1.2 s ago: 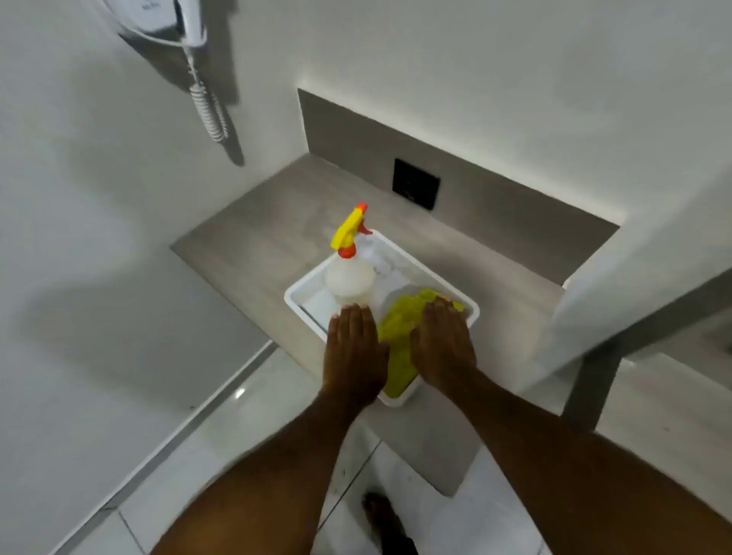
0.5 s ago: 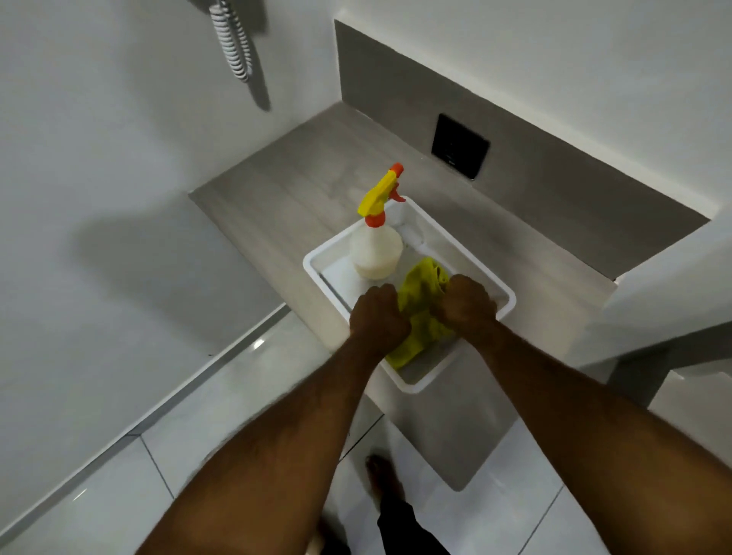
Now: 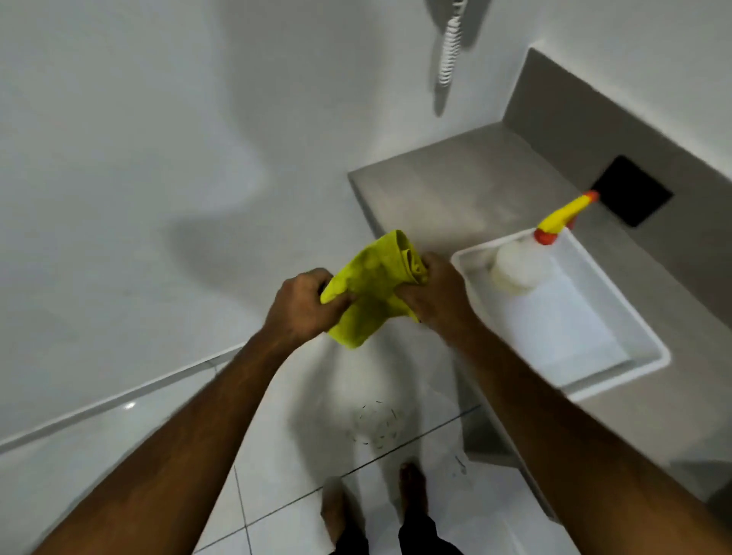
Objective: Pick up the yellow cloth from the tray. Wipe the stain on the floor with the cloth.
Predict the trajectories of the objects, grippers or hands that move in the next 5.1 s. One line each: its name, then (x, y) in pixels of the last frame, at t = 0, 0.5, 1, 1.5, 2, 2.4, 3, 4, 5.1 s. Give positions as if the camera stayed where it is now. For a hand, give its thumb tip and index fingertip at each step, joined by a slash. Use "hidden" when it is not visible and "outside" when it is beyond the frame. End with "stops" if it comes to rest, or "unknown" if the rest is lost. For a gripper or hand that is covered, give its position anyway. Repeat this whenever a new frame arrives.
yellow cloth: (373, 286) (353, 397) (379, 438) (388, 420) (388, 413) (349, 428) (367, 398) (379, 417) (356, 414)
left hand: (354, 295)/(332, 301) (321, 414)/(301, 385) (346, 460)/(333, 419) (339, 454)/(328, 410) (342, 451)/(320, 411) (340, 450)/(319, 412) (341, 450)/(319, 412) (340, 453)/(319, 411) (337, 421)/(336, 414)
right hand: (395, 291)/(404, 278) (365, 401)/(366, 395) (386, 434)/(389, 431) (372, 431)/(382, 417) (379, 434)/(380, 414) (347, 451)/(343, 433) (367, 417)/(363, 400) (363, 437)/(372, 421) (380, 417)/(384, 411)

